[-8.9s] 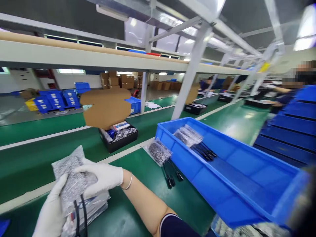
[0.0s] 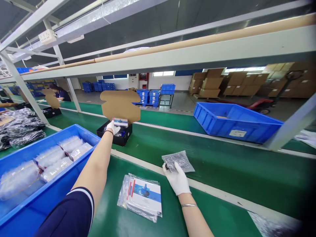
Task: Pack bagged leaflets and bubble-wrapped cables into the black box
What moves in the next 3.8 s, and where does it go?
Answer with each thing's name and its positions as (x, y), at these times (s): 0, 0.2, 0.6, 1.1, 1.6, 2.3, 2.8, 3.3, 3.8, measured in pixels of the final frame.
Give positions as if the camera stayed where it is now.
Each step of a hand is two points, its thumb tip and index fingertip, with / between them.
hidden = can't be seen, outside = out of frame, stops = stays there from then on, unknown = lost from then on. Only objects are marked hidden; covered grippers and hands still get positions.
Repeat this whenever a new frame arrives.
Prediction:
bubble-wrapped cable: (178, 162) (178, 162) (175, 161) (160, 155) (117, 132) (124, 136) (268, 190) stops
bagged leaflet: (144, 194) (144, 194) (144, 194) (144, 194) (144, 194) (144, 194) (156, 193) (145, 181) outside
bubble-wrapped cable: (274, 226) (274, 226) (274, 226) (274, 226) (274, 226) (274, 226) (274, 226) outside (184, 203)
right hand: (174, 163)/(174, 160) (174, 163)/(174, 160) (173, 161)/(171, 160) (163, 158)/(160, 159) (122, 133)/(125, 131) (132, 142)/(135, 140) (162, 191)/(165, 189) outside (205, 215)/(197, 205)

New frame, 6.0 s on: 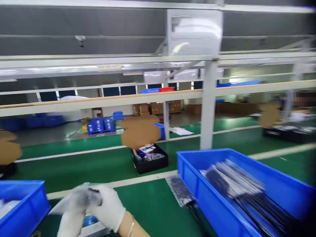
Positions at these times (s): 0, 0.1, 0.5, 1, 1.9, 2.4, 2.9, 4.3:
bagged leaflet: hidden (84, 203) (90, 189) (99, 197) (92, 205) (92, 202) (92, 199) (90, 195)
bubble-wrapped cable: (77, 199) (88, 182) (105, 180) (111, 181) (112, 179) (113, 178) (112, 179) (110, 184)
right hand: (83, 212)/(85, 195) (89, 201)/(91, 186) (102, 189)/(99, 184) (112, 185)/(107, 185) (113, 184)/(108, 185) (114, 184)/(107, 184) (112, 184)/(106, 184) (105, 205)/(107, 193)

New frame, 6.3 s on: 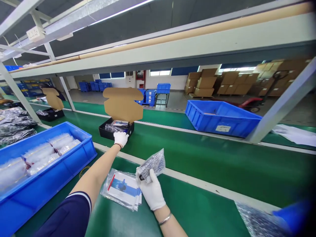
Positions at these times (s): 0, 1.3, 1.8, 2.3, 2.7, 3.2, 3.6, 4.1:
bubble-wrapped cable: (152, 165) (141, 138) (138, 136) (136, 135) (152, 140) stops
bagged leaflet: (123, 188) (123, 188) (123, 188) (123, 188) (124, 184) (126, 180) (138, 162) (152, 207)
bubble-wrapped cable: (257, 223) (257, 223) (257, 223) (257, 223) (257, 223) (257, 223) outside (181, 185)
left hand: (129, 135)/(125, 137) (134, 149)/(127, 141) (138, 150)/(136, 146) (138, 155)/(140, 148) (116, 154)/(116, 151) (116, 165)/(120, 161) (133, 166)/(138, 165) (147, 180)/(157, 196)
right hand: (149, 168)/(144, 167) (134, 142)/(135, 141) unknown

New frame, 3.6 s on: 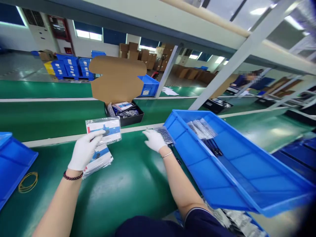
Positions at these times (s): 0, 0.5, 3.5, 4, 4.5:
bagged leaflet: (104, 130) (123, 153) (88, 126) (97, 133) (83, 125)
bubble-wrapped cable: (165, 137) (134, 133) (76, 134) (87, 134) (88, 150)
bunch of bubble-wrapped cables: (202, 130) (202, 130) (161, 140) (156, 139) (156, 139)
left hand: (100, 136)/(104, 134) (114, 141)/(123, 146) (70, 133)/(78, 127) (86, 132)/(90, 129) (92, 143)/(95, 141)
right hand: (145, 141)/(142, 136) (137, 136)/(133, 134) (172, 141)/(181, 125) (134, 160)/(132, 145) (110, 128)/(111, 131)

